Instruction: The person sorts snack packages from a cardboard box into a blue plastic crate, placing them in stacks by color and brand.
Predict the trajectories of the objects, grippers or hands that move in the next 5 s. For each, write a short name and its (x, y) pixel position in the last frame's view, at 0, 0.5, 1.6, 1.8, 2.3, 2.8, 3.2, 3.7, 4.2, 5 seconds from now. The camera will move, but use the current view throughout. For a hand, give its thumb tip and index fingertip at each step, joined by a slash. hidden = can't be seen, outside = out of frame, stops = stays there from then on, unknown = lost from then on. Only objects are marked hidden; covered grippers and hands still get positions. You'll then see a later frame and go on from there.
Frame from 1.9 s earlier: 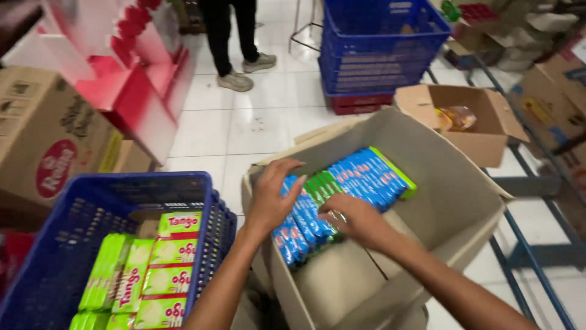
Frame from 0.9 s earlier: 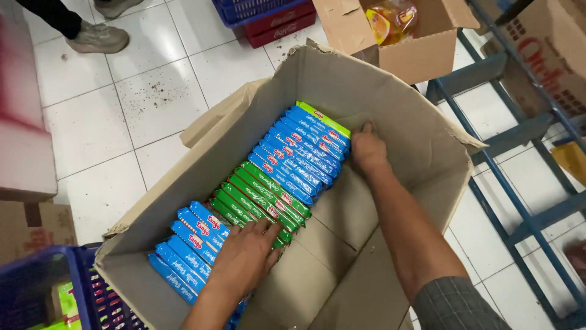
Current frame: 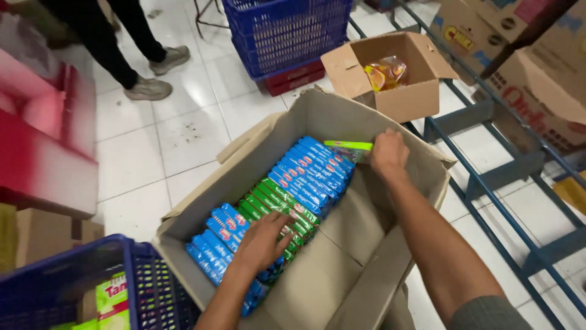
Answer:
lime green Tango wafer pack: (350, 148) (288, 198) outside outside outside outside outside outside stops
left hand: (292, 234)/(294, 222) (243, 250)/(271, 234) outside outside outside outside outside outside outside (225, 295)/(209, 271)
right hand: (365, 155)/(380, 145) (304, 196)/(306, 174) outside outside outside/(62, 329) outside outside outside outside (240, 253)/(244, 216)

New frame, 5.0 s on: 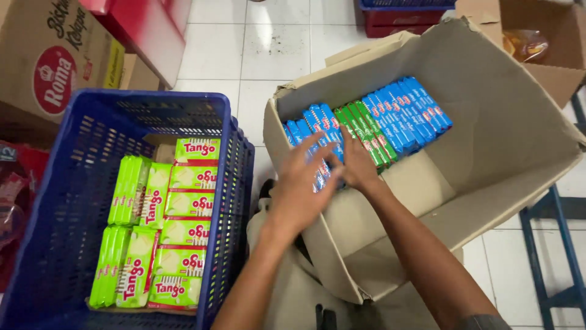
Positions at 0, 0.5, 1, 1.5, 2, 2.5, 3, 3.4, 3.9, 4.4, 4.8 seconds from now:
stack of blue Tango wafer packs: (324, 128) (332, 127) (336, 132) (364, 143) (302, 124) (160, 194) (149, 187) (132, 176) (122, 158) (111, 161) (116, 180)
left hand: (339, 170)/(334, 143) (355, 180)/(345, 149) (355, 174)/(346, 147) (363, 167)/(347, 141) (311, 164)/(271, 116) (162, 211)/(163, 186) (128, 200)/(153, 195) (132, 197)/(146, 205) (135, 183)/(139, 196) (130, 184)/(110, 193) (140, 193)/(114, 194)
right hand: (327, 156)/(342, 126) (345, 148)/(353, 128) (337, 164)/(356, 139) (347, 138)/(361, 149) (304, 191)/(337, 129) (180, 211)/(199, 181) (150, 176)/(155, 142) (136, 165)/(136, 135) (123, 142)/(134, 131) (129, 130)/(133, 132) (134, 166)/(144, 162)

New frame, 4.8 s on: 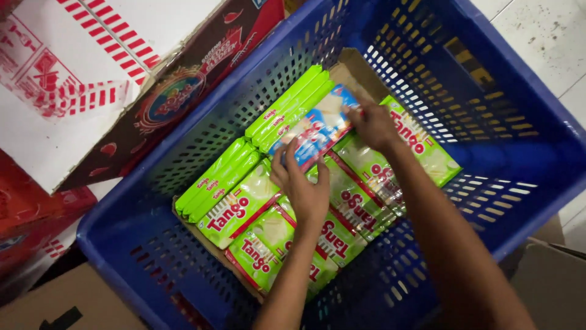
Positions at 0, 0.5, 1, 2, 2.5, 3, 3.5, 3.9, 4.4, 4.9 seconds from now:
stack of blue Tango wafer packs: (316, 130) (306, 151) (317, 152) (291, 250) (264, 325) (267, 329) (277, 324) stops
left hand: (321, 163)/(295, 141) (321, 187)/(295, 153) (315, 186)/(298, 150) (257, 254)/(267, 198) (266, 318)/(283, 274) (272, 323)/(289, 283) outside/(560, 318) outside outside outside
right hand: (335, 114)/(339, 110) (331, 134)/(339, 117) (376, 181)/(379, 154) outside/(456, 319) outside/(447, 308) outside outside outside outside outside

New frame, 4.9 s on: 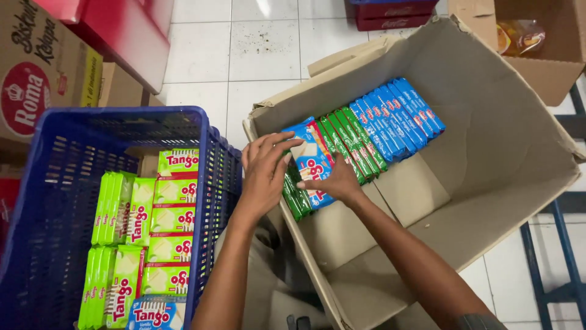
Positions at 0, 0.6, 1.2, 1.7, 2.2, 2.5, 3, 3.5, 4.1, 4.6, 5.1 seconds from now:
stack of blue Tango wafer packs: (311, 165) (316, 171) (150, 198) (76, 260) (121, 279) (132, 282) (140, 285) (172, 285) (155, 294) (155, 301) (155, 301)
left hand: (287, 154)/(302, 141) (283, 159)/(295, 141) (142, 186)/(151, 173) (79, 242)/(43, 256) (119, 270)/(63, 280) (125, 277)/(94, 290) (145, 288)/(107, 259) (170, 290)/(155, 266) (130, 270)/(122, 267) (147, 250)/(133, 243) (246, 172)/(237, 153)
right hand: (298, 185)/(333, 156) (300, 169)/(317, 172) (176, 231)/(187, 169) (153, 239)/(150, 220) (172, 239)/(174, 223) (172, 240)/(173, 226) (174, 239)/(175, 227) (173, 238)/(174, 229) (176, 235)/(176, 227) (148, 243)/(149, 227) (328, 148)/(321, 133)

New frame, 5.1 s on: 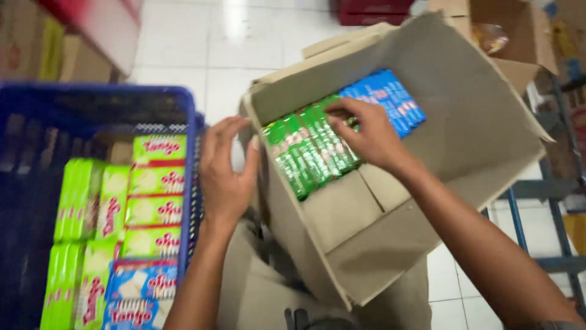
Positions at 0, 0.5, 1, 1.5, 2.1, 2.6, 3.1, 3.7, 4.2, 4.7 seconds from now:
stack of blue Tango wafer packs: (400, 101) (400, 101) (400, 92) (406, 84) (436, 83) (366, 128) (90, 252) (46, 253) (71, 248) (100, 253)
left hand: (254, 141)/(247, 119) (386, 121)/(386, 110) (349, 166)/(350, 146) (353, 164)/(352, 144) (352, 156)/(350, 143) (300, 150)/(275, 130) (39, 223)/(97, 190) outside/(24, 261) (65, 235)/(55, 243) (104, 255)/(84, 247)
right hand: (333, 122)/(326, 107) (434, 124)/(424, 131) (418, 100)/(404, 108) (420, 82)/(422, 98) (439, 78)/(451, 86) (408, 119)/(394, 89) (179, 272)/(141, 240) (113, 261)/(93, 215) (146, 246)/(106, 234) (130, 223)/(112, 207)

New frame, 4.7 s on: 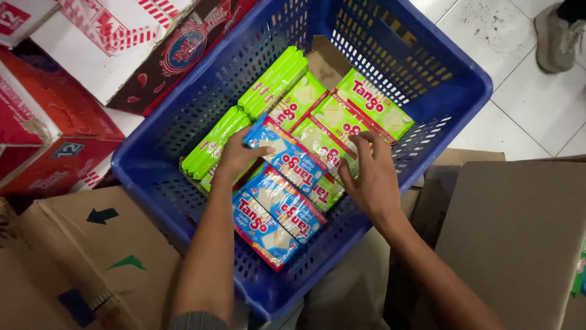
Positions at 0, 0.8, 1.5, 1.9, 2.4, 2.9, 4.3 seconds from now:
stack of blue Tango wafer packs: (286, 154) (314, 181) (308, 179) stops
left hand: (277, 153)/(264, 131) (298, 171)/(288, 150) (419, 169)/(414, 137) outside outside outside outside/(576, 215)
right hand: (345, 161)/(351, 137) (344, 172)/(342, 151) outside outside outside outside outside

